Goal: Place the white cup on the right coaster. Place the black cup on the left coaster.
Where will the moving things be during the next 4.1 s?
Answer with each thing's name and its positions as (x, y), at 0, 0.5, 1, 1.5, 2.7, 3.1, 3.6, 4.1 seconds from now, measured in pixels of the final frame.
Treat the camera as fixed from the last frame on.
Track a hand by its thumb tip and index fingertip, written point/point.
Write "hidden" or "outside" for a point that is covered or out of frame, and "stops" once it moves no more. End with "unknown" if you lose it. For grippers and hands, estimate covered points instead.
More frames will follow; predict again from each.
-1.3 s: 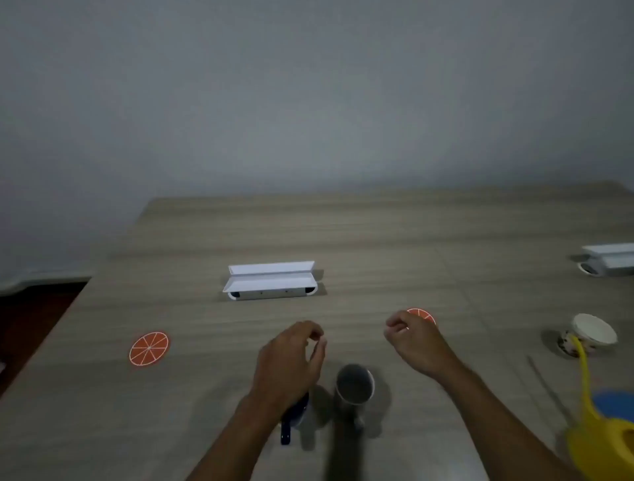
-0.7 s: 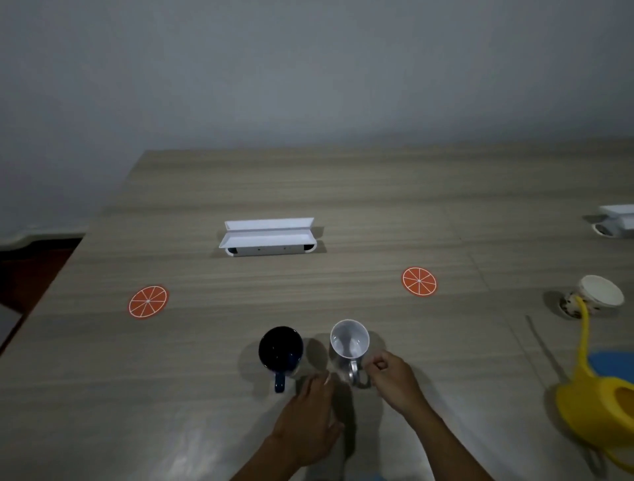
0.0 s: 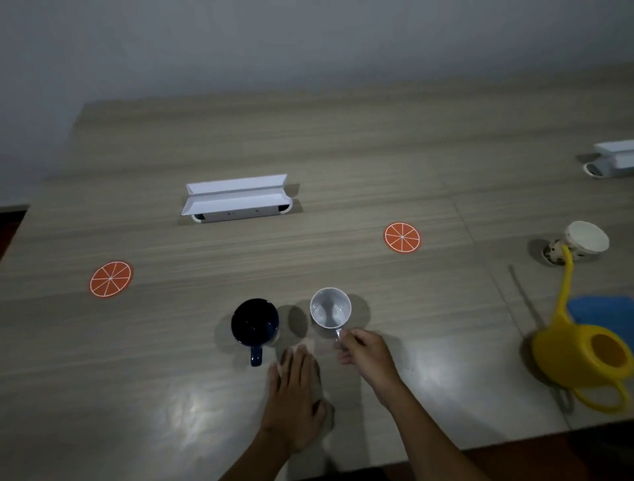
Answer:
white cup: (331, 310) (397, 275) (419, 230) (415, 216) (412, 220) stops
left hand: (323, 416)/(306, 368) (365, 333)/(348, 300) (372, 305)/(348, 276) (372, 303)/(348, 278) (371, 302)/(348, 278) (370, 303)/(346, 279) (364, 312)/(347, 287) (301, 394)/(294, 362)
right hand: (342, 333)/(339, 347) (405, 302)/(396, 312) (424, 257)/(414, 261) (421, 239)/(413, 242) (423, 237)/(415, 247) (422, 239)/(414, 247) (414, 297)/(412, 290) (326, 366)/(339, 337)

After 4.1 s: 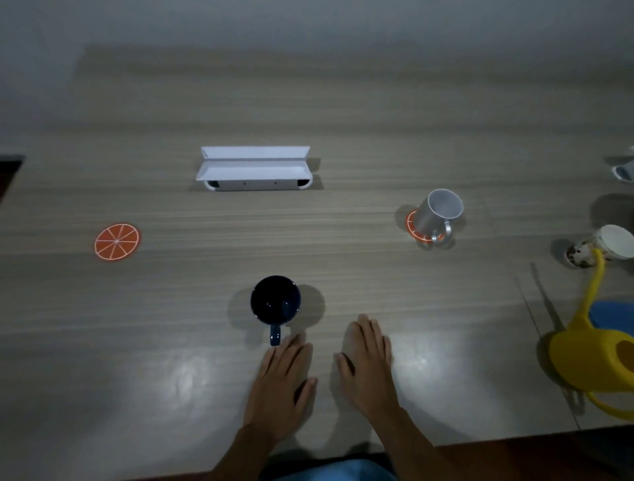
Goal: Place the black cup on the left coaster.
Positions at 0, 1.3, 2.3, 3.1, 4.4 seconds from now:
black cup: (275, 301) (183, 291) (68, 224) stops
left hand: (316, 376)/(308, 343) (175, 324)/(184, 327) (75, 250)/(79, 250) (82, 250)/(88, 248) (189, 319)/(180, 301)
right hand: (342, 350)/(356, 322) (229, 364)/(246, 320) (143, 343)/(176, 296) (152, 338)/(178, 296) (239, 342)/(259, 302)

